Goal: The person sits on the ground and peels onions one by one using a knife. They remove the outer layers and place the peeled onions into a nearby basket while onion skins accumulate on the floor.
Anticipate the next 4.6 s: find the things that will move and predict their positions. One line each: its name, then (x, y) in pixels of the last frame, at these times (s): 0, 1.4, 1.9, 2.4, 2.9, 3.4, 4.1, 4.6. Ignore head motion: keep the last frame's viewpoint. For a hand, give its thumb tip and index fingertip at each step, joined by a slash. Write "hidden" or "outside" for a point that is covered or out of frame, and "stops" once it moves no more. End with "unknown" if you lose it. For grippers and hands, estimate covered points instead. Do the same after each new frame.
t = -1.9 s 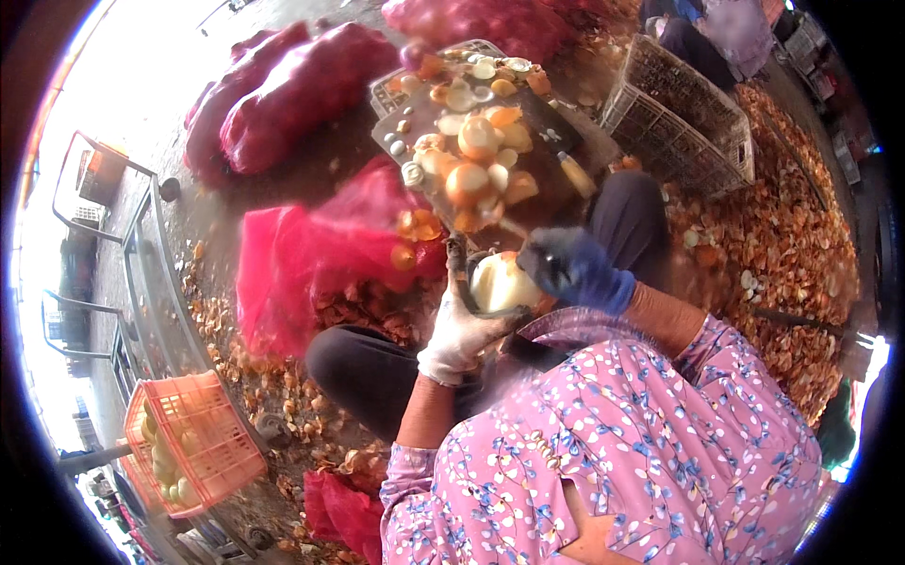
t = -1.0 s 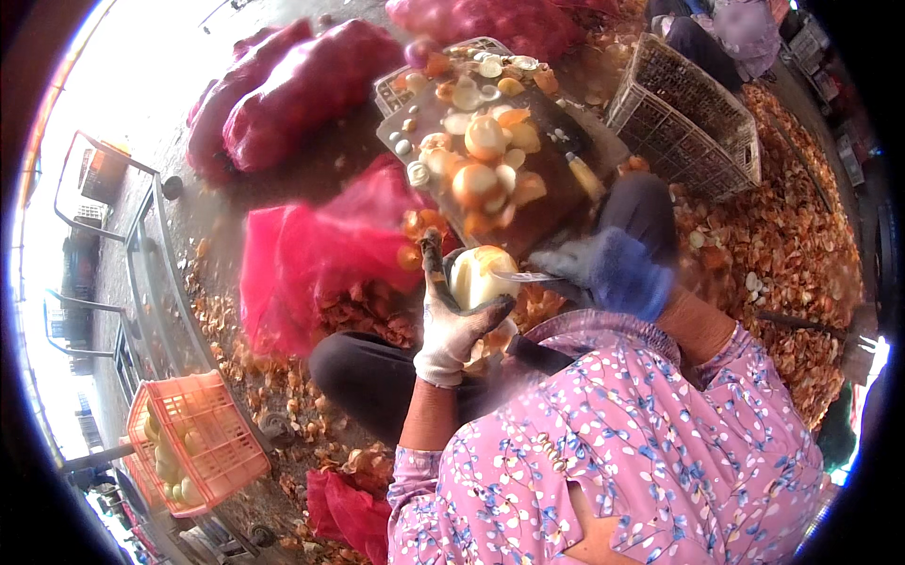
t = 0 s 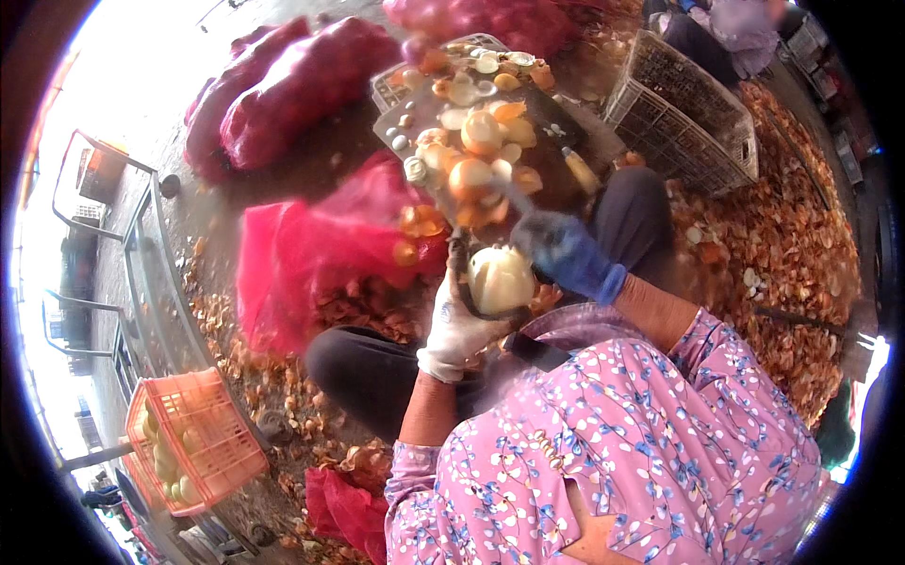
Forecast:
trimmed yellow onion: (471, 181) (471, 181) (471, 181) (448, 188) (444, 266) (447, 262) (457, 261) (456, 260)
small curved knife: (519, 202) (510, 271) (537, 180) (495, 220) (479, 256) (487, 255) (491, 257) (487, 231)
left hand: (523, 312)/(460, 228) (159, 448)/(163, 425) (380, 229)/(384, 219) (469, 221)/(438, 172) (458, 273)/(435, 256) (463, 273)/(445, 254) (471, 257)/(454, 248) (472, 260)/(452, 243)
right hand: (519, 233)/(514, 237) (534, 287)/(526, 293) (546, 197)/(530, 212) (510, 225)/(506, 237) (500, 268)/(499, 274) (505, 270)/(510, 274) (506, 270)/(516, 268) (500, 242)/(504, 259)

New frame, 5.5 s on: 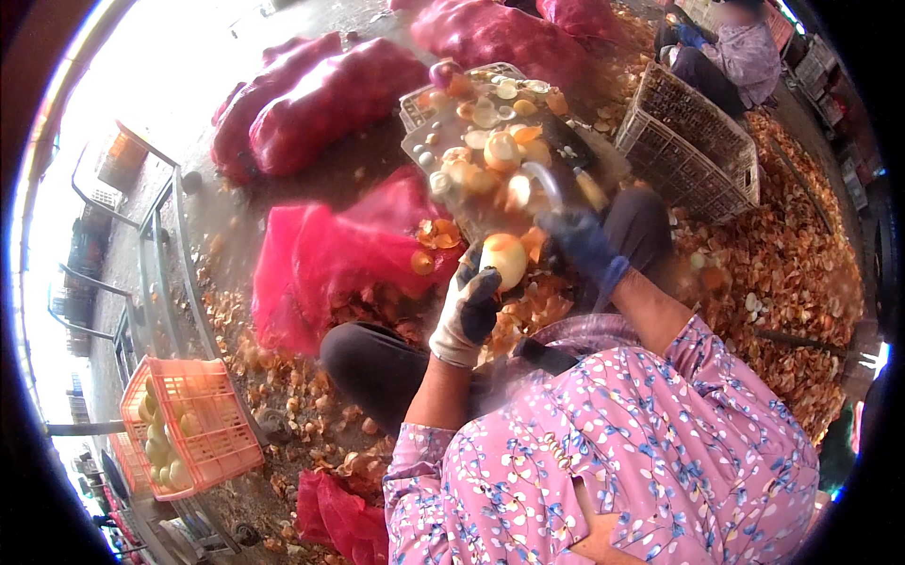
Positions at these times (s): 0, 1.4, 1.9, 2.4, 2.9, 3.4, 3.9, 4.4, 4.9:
small curved knife: (549, 188) (515, 217) (508, 215) (530, 204) (528, 200) (534, 192) (593, 154) (494, 280) (511, 277)
left hand: (493, 272)/(499, 235) (499, 277)/(494, 243) (493, 279)/(470, 229) (481, 272)/(467, 229) (485, 272)/(459, 228) (505, 280)/(467, 230) (508, 305)/(437, 220) (511, 298)/(437, 224) (506, 303)/(446, 229)
right hand: (538, 215)/(539, 232) (514, 259)/(517, 249) (510, 238)/(506, 250) (526, 212)/(521, 223) (522, 227)/(519, 233) (517, 236)/(516, 244) (574, 192)/(558, 195) (516, 288)/(505, 227) (528, 277)/(523, 229)

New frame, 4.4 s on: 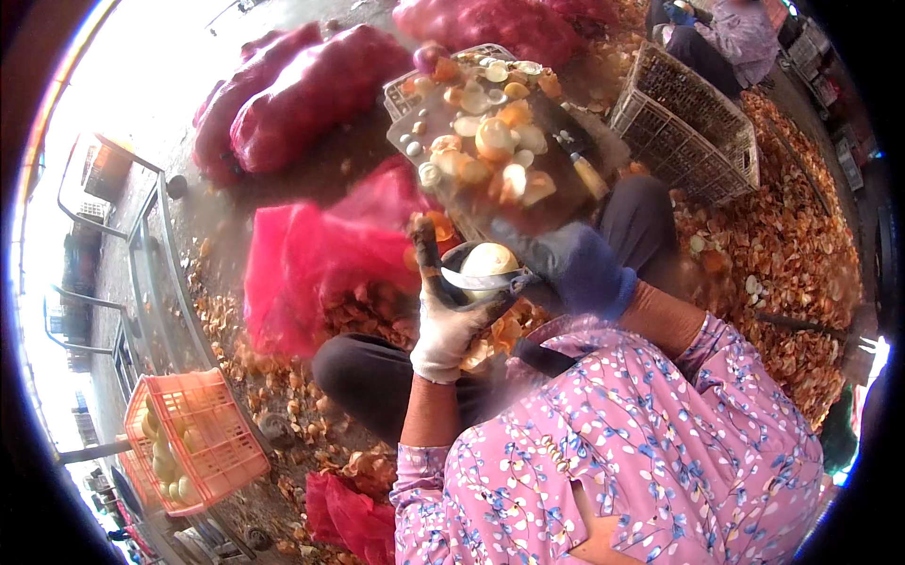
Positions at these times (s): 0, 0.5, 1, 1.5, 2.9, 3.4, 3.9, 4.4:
trimmed yellow onion: (488, 270) (490, 278) (461, 275) (223, 362) hidden hidden hidden hidden
trimmed yellow onion: (493, 138) (493, 138) (493, 138) (493, 138) (428, 169) (460, 277) (471, 279) (476, 269)
small curved knife: (492, 281) (509, 275) (525, 239) hidden (495, 213) (490, 260) (503, 270) (500, 248)
left hand: (510, 299)/(427, 223) (506, 306)/(438, 227) (430, 283)/(441, 226) (199, 379)/(209, 345) (442, 178)/(430, 189) (456, 286)/(444, 272) (481, 292)/(455, 272) (482, 286)/(460, 265)
right hand: (515, 289)/(501, 224) (528, 275)/(519, 224) (543, 244)/(539, 246) (538, 251)/(532, 261) (511, 206)/(504, 227) (507, 270)/(507, 273) (517, 284)/(526, 281) (508, 251)/(520, 256)

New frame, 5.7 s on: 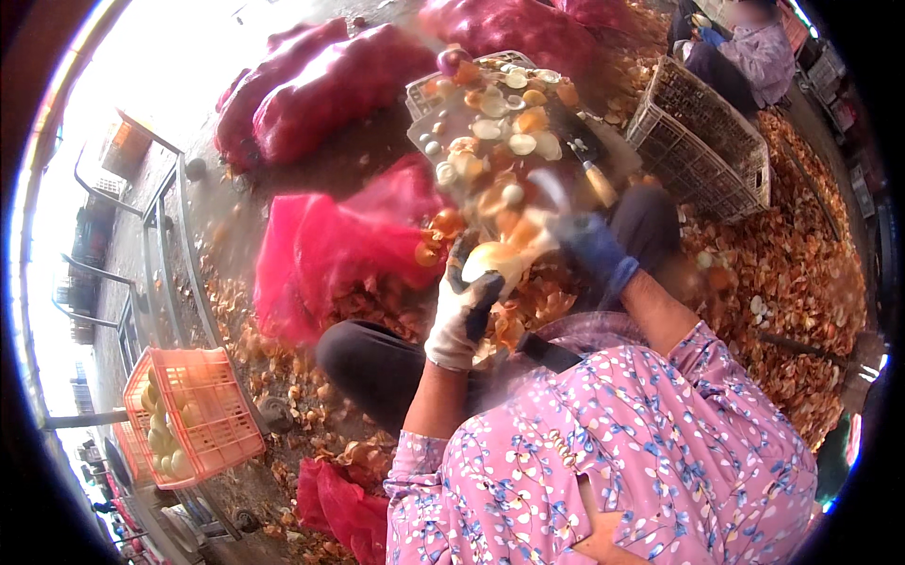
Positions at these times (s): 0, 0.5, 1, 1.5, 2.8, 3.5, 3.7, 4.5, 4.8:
trimmed yellow onion: (491, 267) (479, 265) (487, 266) (512, 282) (472, 255) (187, 393) hidden hidden hidden
small curved knife: (554, 195) (519, 264) (522, 255) (533, 200) (599, 188) (516, 260) (539, 229) (549, 174) (539, 173)
left hand: (501, 278)/(478, 234) (499, 269)/(472, 242) (507, 270)/(484, 249) (524, 310)/(485, 231) (455, 258)/(460, 234) (181, 410)/(187, 382) (166, 403)/(176, 381) (448, 271)/(446, 282) (445, 220)/(441, 225)
right hand: (546, 221)/(541, 228) (544, 277)/(536, 256) (538, 253)/(536, 275) (530, 245)/(524, 247) (598, 242)/(586, 258) (535, 270)/(542, 279) (549, 244)/(554, 251) (559, 205)/(557, 212) (553, 203)/(551, 214)

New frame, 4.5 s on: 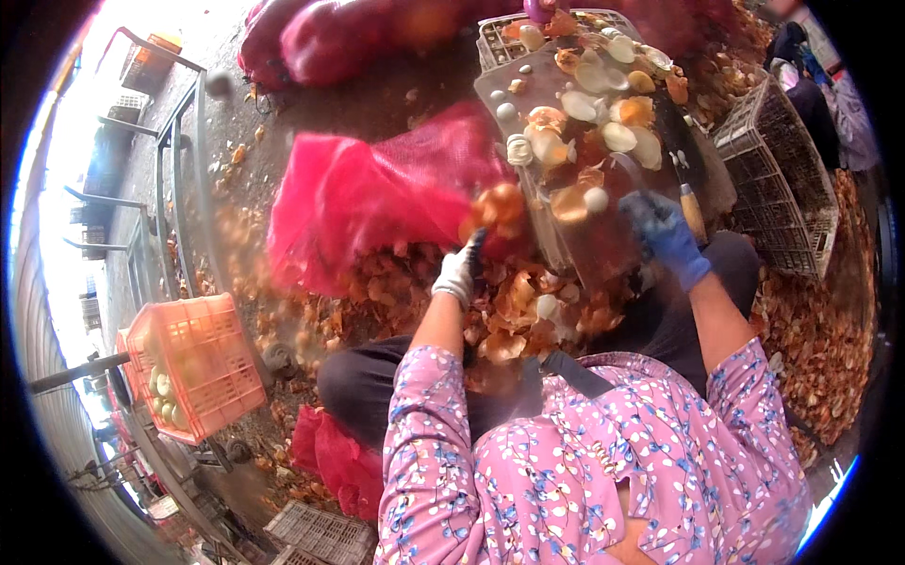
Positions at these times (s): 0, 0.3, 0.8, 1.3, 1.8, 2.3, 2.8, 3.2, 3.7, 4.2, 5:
brown unpeeled onion: hidden hidden hidden hidden (458, 282) (465, 234) (506, 215) (503, 209) (497, 210) (507, 215) (541, 220)
small curved knife: (632, 175) (626, 177) (624, 171) (657, 136) (614, 143) stops
wooden-handled cleaver: (680, 162) (680, 162) (680, 162) (680, 162) (680, 162) (680, 162) (602, 167) (558, 206) (567, 230) (550, 213) (588, 208)
open pink mesh sack: (379, 195) (368, 195) (358, 175) (355, 168) stops
left hand: (482, 235)/(474, 242) (489, 181)/(481, 183) (428, 142)/(427, 151) (462, 259)/(435, 225) (476, 290)/(437, 272) (473, 241)/(443, 208) (526, 237)/(477, 189) (534, 223)/(484, 189) (521, 224)/(490, 194) (542, 235)/(484, 192) (564, 253)/(513, 194)
right hand: (627, 205)/(621, 210) (625, 204)/(617, 212) (626, 200)/(615, 200) (645, 180)/(653, 140) (649, 172)/(651, 144) (653, 180)/(665, 149) (626, 234)/(622, 206) (602, 259)/(599, 234) (622, 293)/(627, 273) (582, 252)/(591, 251) (618, 254)/(614, 241)

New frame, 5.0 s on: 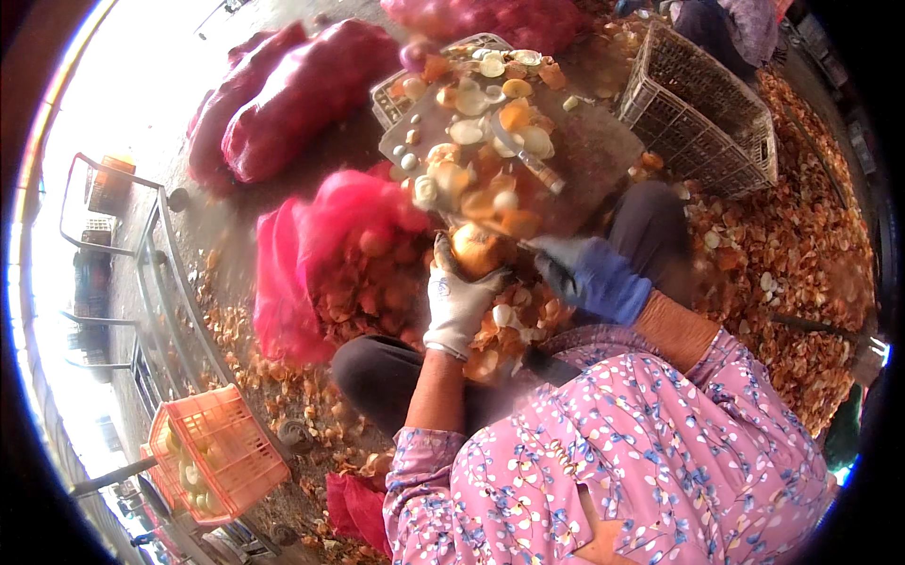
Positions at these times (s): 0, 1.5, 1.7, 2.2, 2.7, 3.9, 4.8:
brown unpeeled onion: (477, 249) (487, 256) (490, 248) (478, 247) (468, 249) (475, 242) (447, 164)
wooden-handled cleaver: (495, 230) (454, 220) (493, 169) (520, 241) (515, 209) (487, 195) (495, 170)
left hand: (504, 271)/(447, 234) (511, 268)/(472, 228) (512, 265)/(467, 228) (510, 263)/(468, 230) (467, 253)/(449, 241) (496, 250)/(466, 232) (467, 307)/(446, 307)
right hand: (542, 260)/(537, 249) (511, 253)/(514, 240) (523, 214)/(524, 228) (582, 268)/(588, 254) (547, 235)/(555, 236) (532, 224)/(541, 228) (536, 211)/(532, 217)

